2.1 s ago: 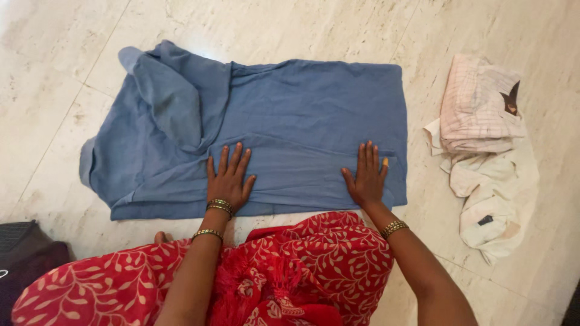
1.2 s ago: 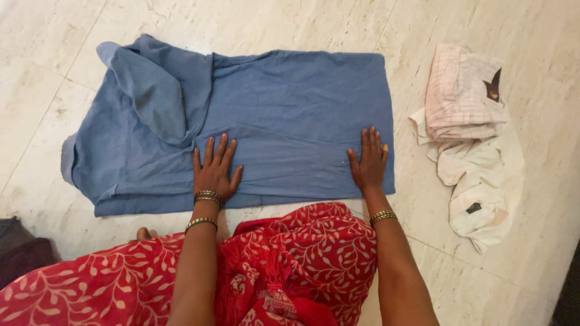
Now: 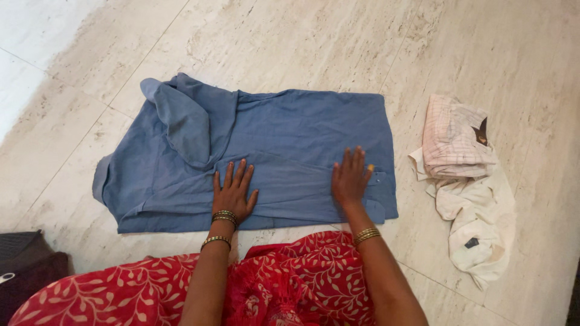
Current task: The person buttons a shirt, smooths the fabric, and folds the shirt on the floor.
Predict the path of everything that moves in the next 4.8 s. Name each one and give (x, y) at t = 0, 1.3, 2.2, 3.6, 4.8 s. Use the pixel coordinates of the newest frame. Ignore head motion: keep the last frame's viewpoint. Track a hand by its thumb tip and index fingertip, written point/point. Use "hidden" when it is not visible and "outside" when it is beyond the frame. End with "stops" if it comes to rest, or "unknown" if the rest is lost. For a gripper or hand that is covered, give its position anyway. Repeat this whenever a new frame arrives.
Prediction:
left hand: (256, 190)/(251, 164) (254, 191)/(249, 165) (253, 191)/(247, 164) (190, 198)/(172, 178) (197, 198)/(180, 177)
right hand: (334, 164)/(347, 149) (341, 169)/(360, 160) (257, 187)/(266, 161) (261, 170)/(275, 149) (295, 167)/(317, 151)

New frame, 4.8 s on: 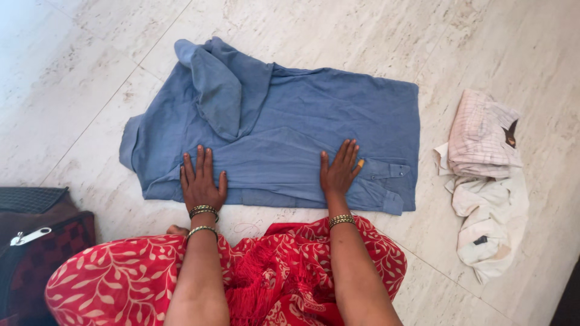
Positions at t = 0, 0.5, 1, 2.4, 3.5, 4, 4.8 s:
blue long-sleeved shirt: (276, 138) (276, 138) (276, 138) (289, 174) (282, 182) (286, 195) (294, 177)
left hand: (222, 173)/(207, 149) (222, 174)/(208, 151) (226, 114)/(191, 96) (94, 310)/(99, 289) outside (302, 286)/(296, 265) (225, 130)/(241, 147)
right hand: (320, 154)/(345, 140) (341, 154)/(367, 140) (392, 130)/(404, 114) (410, 183)/(405, 180) (390, 210)/(390, 195) (373, 267)/(367, 221) (576, 205)/(576, 200)

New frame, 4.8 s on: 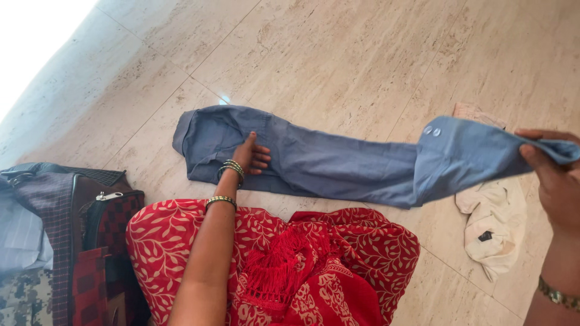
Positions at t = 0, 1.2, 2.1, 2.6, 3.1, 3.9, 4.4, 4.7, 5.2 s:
left hand: (249, 132)/(261, 149) (222, 138)/(217, 134) (258, 168)/(247, 157) (247, 151)/(241, 146) (245, 145)/(233, 144) (244, 144)/(226, 144) (276, 154)/(271, 132) (289, 159)/(285, 135) (294, 167)/(294, 147)
right hand: (527, 147)/(528, 145) (455, 306)/(453, 306) (482, 182)/(482, 184) (414, 184)/(421, 182) (415, 185)/(419, 182) (410, 185)/(416, 184) (404, 178)/(407, 168) (376, 161)/(386, 152) (296, 160)/(311, 142)

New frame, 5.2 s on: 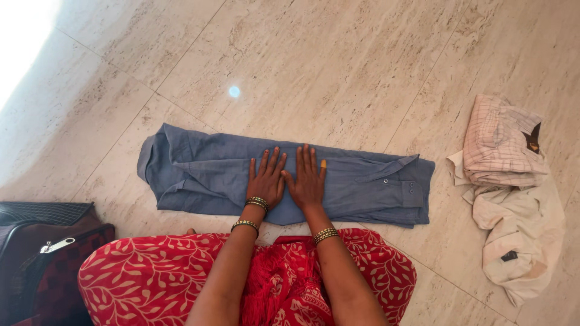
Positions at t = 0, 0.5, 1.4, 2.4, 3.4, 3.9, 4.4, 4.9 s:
blue long-sleeved shirt: (286, 181) (286, 181) (286, 181) (286, 181) (286, 181) (269, 168) (259, 176) (233, 169)
left hand: (283, 176)/(283, 153) (238, 164)/(229, 140) (209, 142)/(190, 122) (262, 164)/(258, 138) (267, 165)/(266, 138) (257, 172)/(256, 145) (305, 159)/(313, 156) (281, 152)/(296, 151)
right hand: (284, 170)/(300, 147) (326, 159)/(346, 141) (376, 147)/(396, 140) (336, 155)/(353, 137) (384, 152)/(413, 148) (400, 185)/(418, 192) (367, 181)/(376, 169) (350, 165)/(357, 151)

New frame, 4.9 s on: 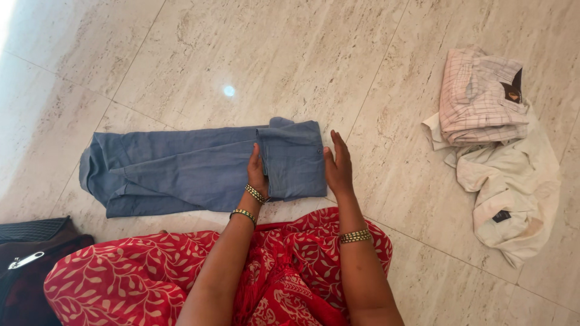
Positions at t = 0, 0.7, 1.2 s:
left hand: (255, 144)/(273, 141) (269, 167)/(256, 153) (295, 192)/(286, 169)
right hand: (325, 145)/(332, 130) (318, 143)/(332, 126) (316, 170)/(328, 161)

